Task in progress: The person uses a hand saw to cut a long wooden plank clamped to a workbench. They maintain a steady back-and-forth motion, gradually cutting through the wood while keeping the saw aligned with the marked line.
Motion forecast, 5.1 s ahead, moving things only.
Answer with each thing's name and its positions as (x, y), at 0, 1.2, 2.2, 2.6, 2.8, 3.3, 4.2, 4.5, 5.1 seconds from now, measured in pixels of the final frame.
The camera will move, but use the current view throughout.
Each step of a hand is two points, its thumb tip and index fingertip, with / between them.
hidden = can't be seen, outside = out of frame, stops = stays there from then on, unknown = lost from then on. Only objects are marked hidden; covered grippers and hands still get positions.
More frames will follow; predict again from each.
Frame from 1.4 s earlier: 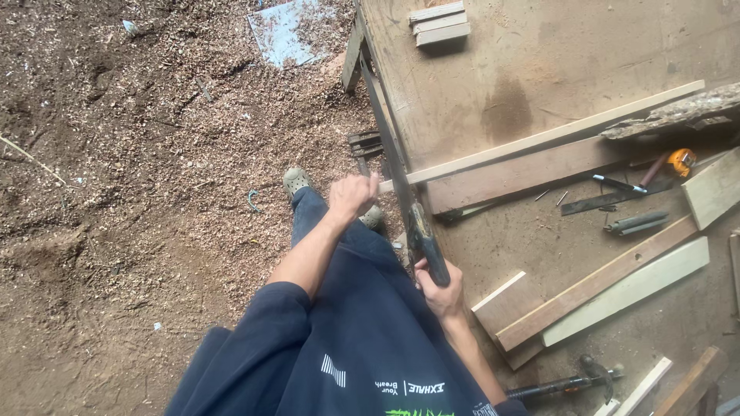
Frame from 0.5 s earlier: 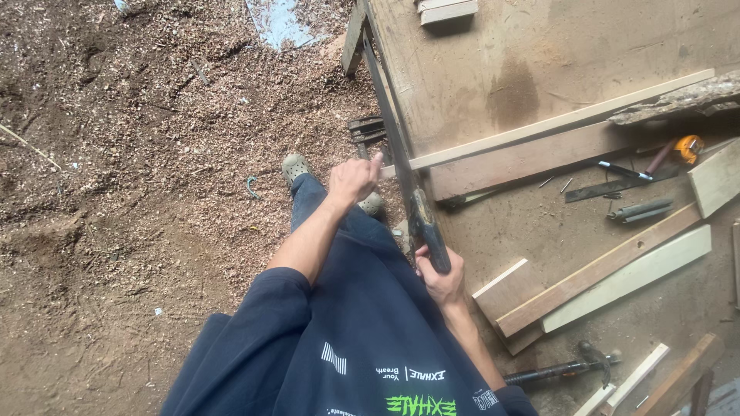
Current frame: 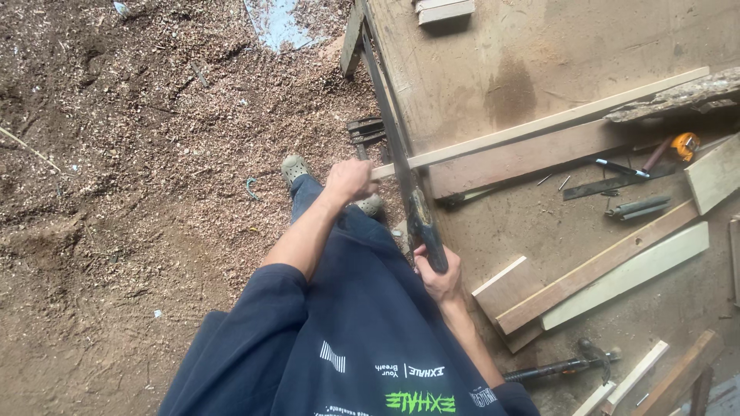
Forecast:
hand saw with black handle: (402, 171) (395, 163) (387, 154) (382, 116) (396, 169) (396, 167) (388, 112) (404, 189) (395, 168)
long thin pale wooden plank: (540, 124) (542, 119) (529, 109) (533, 103) (538, 123) (539, 119) (544, 104) (540, 117) (539, 118)
left hand: (378, 180)/(366, 179) (367, 177)/(362, 174) (355, 165)/(356, 163) (360, 163)/(356, 166) (358, 158)/(355, 166) (357, 161)/(355, 163) stops
right hand: (419, 255)/(417, 252) (410, 252)/(409, 246) (409, 244)/(407, 243) (398, 211)/(397, 213) (414, 259)/(411, 257) (412, 255)/(409, 253) (398, 212)/(396, 210) (419, 271)/(417, 268) (408, 250)/(408, 248)

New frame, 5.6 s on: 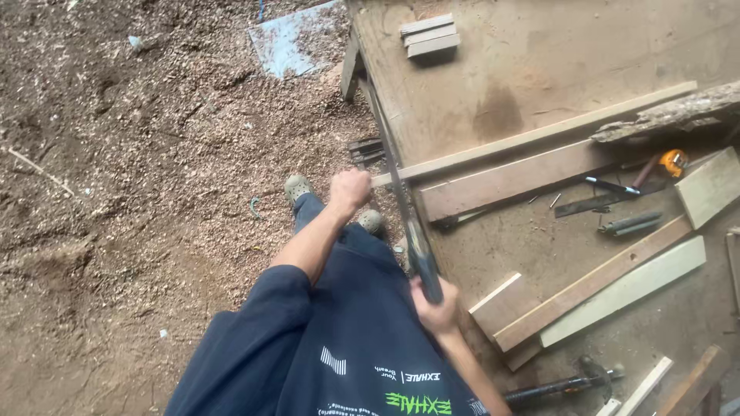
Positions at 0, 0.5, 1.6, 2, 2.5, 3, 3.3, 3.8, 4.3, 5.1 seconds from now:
hand saw with black handle: (402, 203) (407, 204) (395, 174) (404, 196) (391, 156) (400, 189) (408, 184) (398, 184) stops
long thin pale wooden plank: (533, 136) (533, 131) (532, 127) (552, 125) (534, 143) (527, 134) (528, 136) (531, 130) stops
left hand: (363, 185)/(362, 188) (364, 180)/(361, 183) (366, 182)/(364, 186) (367, 182)/(364, 185) (370, 181)/(365, 184) (375, 181)/(356, 182) (371, 177)/(357, 167) (370, 177)/(360, 173) stops
right hand: (416, 282)/(415, 278) (423, 284)/(421, 284) (414, 256)/(413, 259) (425, 289)/(423, 286) (415, 237)/(415, 234) (430, 268)/(426, 262) (438, 273)/(433, 264) (424, 265)/(421, 258) (421, 267)/(419, 263) (420, 272)/(418, 267)

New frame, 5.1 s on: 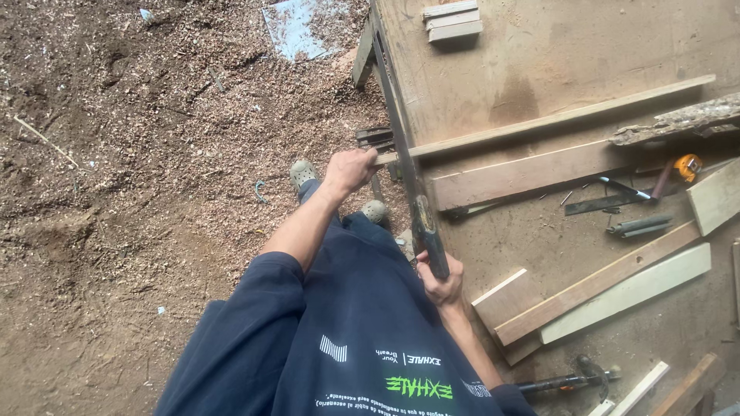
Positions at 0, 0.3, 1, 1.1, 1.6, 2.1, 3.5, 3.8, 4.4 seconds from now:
long thin pale wooden plank: (543, 121) (541, 121) (544, 120) (545, 118) (546, 120) (541, 107) (545, 104) stops
left hand: (378, 162)/(367, 163) (381, 163)/(368, 162) (382, 164)/(368, 164) (382, 163)/(368, 163) (381, 164)/(370, 165) (374, 159)/(364, 160) (384, 162)/(382, 167) stops
right hand: (423, 262)/(421, 257) (425, 260)/(423, 253) (421, 251)/(419, 244) (421, 250)/(420, 243) (418, 243)/(418, 238) (422, 270)/(419, 265) (423, 253)/(424, 246) stops

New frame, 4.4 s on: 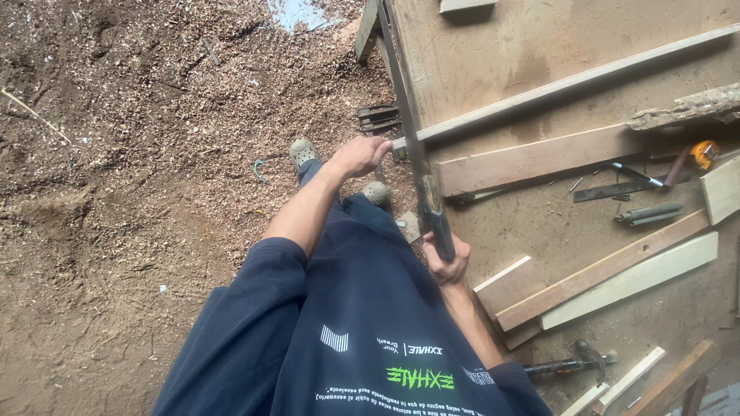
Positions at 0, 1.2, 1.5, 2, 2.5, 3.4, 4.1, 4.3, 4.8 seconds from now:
hand saw with black handle: (415, 153) (422, 178) (425, 196) (435, 183) (425, 166) (421, 167) (418, 169) (414, 175) (419, 184)
long thin pale wooden plank: (561, 86) (564, 110) (562, 109) (555, 111) (556, 112) (557, 109) (562, 107) (557, 109) (561, 101)
right hand: (429, 241)/(428, 235) (435, 261)/(432, 256) (433, 285)/(432, 278) (445, 274)/(444, 265) (437, 257)/(436, 250) (437, 257)/(434, 253) (423, 260)/(422, 255) (427, 267)/(427, 262) (428, 270)/(428, 264)

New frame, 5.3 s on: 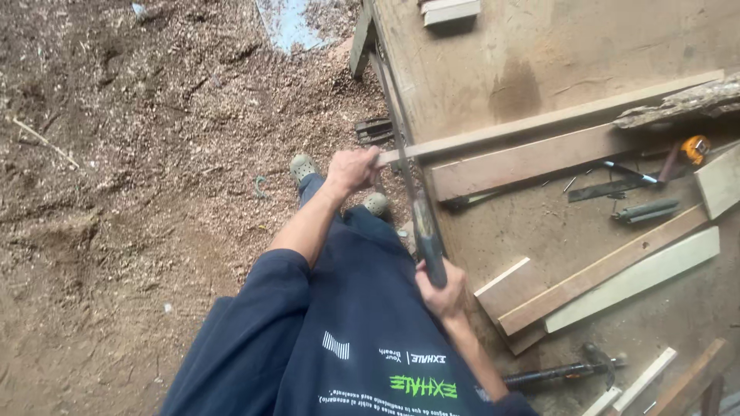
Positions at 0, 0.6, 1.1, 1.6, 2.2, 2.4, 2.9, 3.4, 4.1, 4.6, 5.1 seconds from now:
hand saw with black handle: (410, 181) (405, 185) (398, 160) (398, 153) (387, 134) (391, 136) (397, 173) (401, 179) (391, 146) (400, 161) (393, 156)
long thin pale wooden plank: (549, 118) (539, 120) (540, 108) (546, 125) (538, 101) (540, 99) (533, 88) (532, 81) (538, 101) (545, 121) (538, 106)
left hand: (379, 163)/(371, 162) (375, 168)/(367, 166) (372, 168)/(367, 163) (375, 171)/(368, 170) (369, 149)/(364, 145) (369, 151)/(362, 145) (371, 143)/(360, 139) (369, 137)/(359, 132) (375, 145)/(363, 143) (379, 165)/(373, 164) (375, 159)/(365, 157)
right hand: (421, 272)/(420, 267) (423, 270)/(421, 267) (415, 245)/(416, 240) (407, 228)/(408, 220) (407, 213)/(405, 210) (410, 217)/(408, 214) (408, 257)/(407, 252) (416, 268)/(414, 263) (399, 230)/(398, 228) (417, 242)/(416, 238) (406, 235)/(404, 231)

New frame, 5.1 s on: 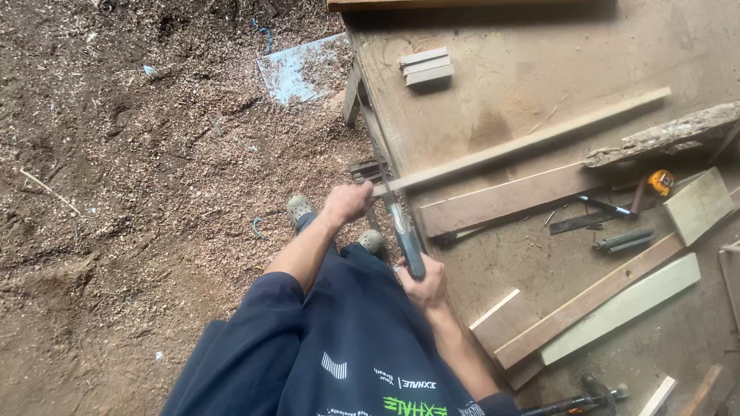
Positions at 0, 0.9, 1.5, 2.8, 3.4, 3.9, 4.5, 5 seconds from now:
hand saw with black handle: (390, 191) (393, 200) (395, 200) (387, 185) (376, 160) (381, 172) (374, 155) (382, 178)
long thin pale wooden plank: (520, 143) (517, 135) (522, 135) (512, 117) (509, 104) (510, 107) (511, 105) (513, 116)
left hand: (373, 194)/(363, 192) (378, 191)/(369, 191) (373, 184)/(365, 193) (370, 177)/(363, 189) stops
right hand: (404, 265)/(402, 261) (407, 272)/(408, 268) (413, 275)/(412, 269) (412, 256)/(411, 255) (399, 232)/(400, 231) (405, 242)/(406, 243) (399, 229)/(398, 227) (399, 245)/(400, 243)

